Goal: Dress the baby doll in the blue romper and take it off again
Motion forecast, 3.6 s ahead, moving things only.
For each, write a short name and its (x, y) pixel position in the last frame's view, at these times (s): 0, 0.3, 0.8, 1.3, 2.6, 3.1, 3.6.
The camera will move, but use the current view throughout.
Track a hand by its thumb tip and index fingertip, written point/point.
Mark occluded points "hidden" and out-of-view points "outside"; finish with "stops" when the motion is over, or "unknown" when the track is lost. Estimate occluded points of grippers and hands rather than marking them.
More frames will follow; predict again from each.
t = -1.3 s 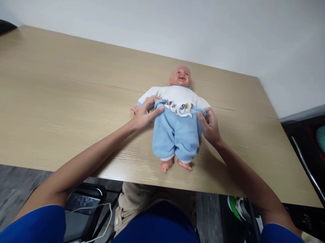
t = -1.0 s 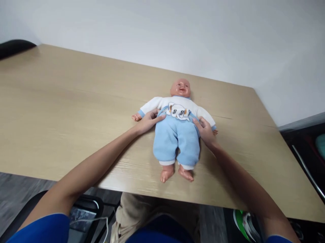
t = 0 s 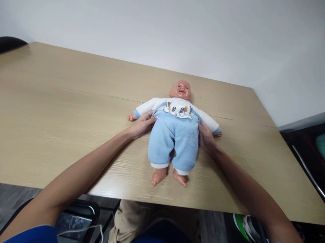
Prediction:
left hand: (160, 117)/(161, 118) (156, 118)/(156, 119) (163, 109)/(159, 114) (161, 114)/(160, 115) (159, 109)/(154, 115) (155, 107)/(154, 108) (154, 107)/(152, 108)
right hand: (196, 121)/(192, 118) (195, 123)/(193, 122) (193, 118)/(196, 122) (196, 120)/(194, 122) (196, 123)/(198, 124) (193, 102)/(195, 104) (155, 109)/(146, 106)

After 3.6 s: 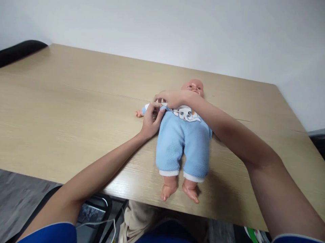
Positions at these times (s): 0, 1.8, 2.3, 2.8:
right hand: (165, 108)/(156, 105) (176, 104)/(186, 105) (180, 104)/(189, 103) (183, 106)/(191, 109)

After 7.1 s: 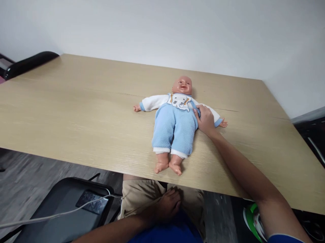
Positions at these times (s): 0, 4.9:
left hand: (179, 204)/(180, 204) (171, 201)/(183, 193)

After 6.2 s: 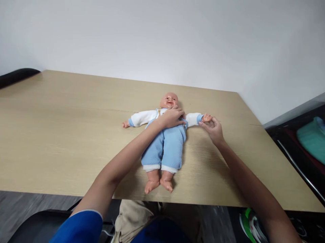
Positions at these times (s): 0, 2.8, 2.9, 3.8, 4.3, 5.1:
left hand: (185, 122)/(183, 119) (178, 113)/(180, 110) (179, 113)/(180, 110) (181, 114)/(181, 109) (167, 118)/(167, 118) (152, 122)/(148, 128)

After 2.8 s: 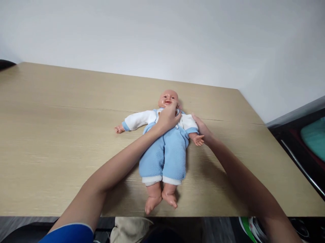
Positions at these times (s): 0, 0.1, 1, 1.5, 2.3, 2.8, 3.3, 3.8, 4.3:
left hand: (179, 113)/(180, 109) (180, 113)/(181, 110) (182, 114)/(182, 109) (167, 119)/(167, 119) (150, 124)/(146, 131) (149, 122)/(148, 123) (194, 129)/(195, 116) (191, 124)/(193, 118) (183, 112)/(183, 107)

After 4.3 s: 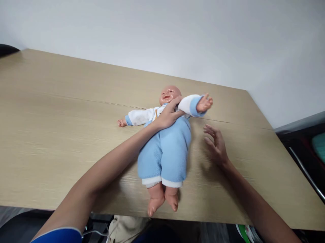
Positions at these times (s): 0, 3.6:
baby doll in white top: (168, 132) (155, 116)
blue romper with elephant bib: (166, 146) (149, 130)
left hand: (189, 111)/(189, 105) (162, 78)/(168, 86)
right hand: (205, 137)/(206, 127) (181, 116)/(178, 116)

